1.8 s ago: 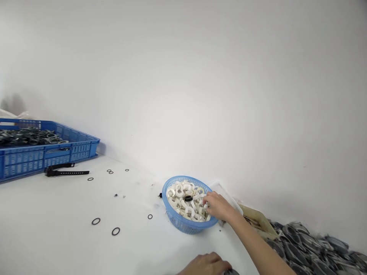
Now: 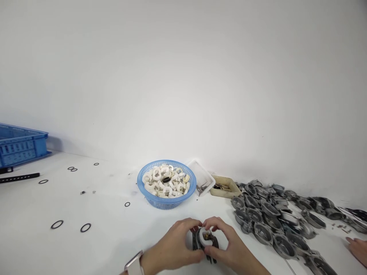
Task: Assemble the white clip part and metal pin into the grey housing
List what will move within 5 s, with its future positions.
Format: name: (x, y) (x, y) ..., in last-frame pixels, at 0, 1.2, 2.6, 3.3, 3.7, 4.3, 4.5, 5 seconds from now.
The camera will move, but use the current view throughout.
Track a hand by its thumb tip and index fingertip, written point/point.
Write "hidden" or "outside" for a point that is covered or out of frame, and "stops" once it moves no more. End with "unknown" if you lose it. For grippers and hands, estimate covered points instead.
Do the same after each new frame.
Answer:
small metal pin: hidden hidden hidden hidden hidden hidden (209, 201) (213, 230)
left hand: (202, 258)/(205, 229) (207, 252)/(206, 233) (208, 253)/(207, 235) (209, 250)/(207, 234) (209, 247)/(208, 231) (210, 245)/(209, 231) (209, 245)/(210, 231) (211, 248)/(214, 231)
right hand: (210, 248)/(206, 232) (202, 195)/(202, 198) (202, 189)/(202, 190) (199, 195)/(202, 193) (199, 194)/(200, 188) (202, 186)/(201, 189) (210, 197)/(209, 205) (213, 221)/(218, 236)

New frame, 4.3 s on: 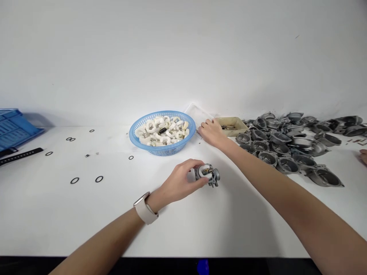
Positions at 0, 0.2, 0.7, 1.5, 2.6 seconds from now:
small metal pin: hidden (209, 142) (212, 165) hidden (211, 169)
right hand: (201, 130)/(201, 134) (209, 138)/(209, 146) (212, 158)/(218, 168) (211, 162)/(206, 165) (214, 174)/(208, 168)

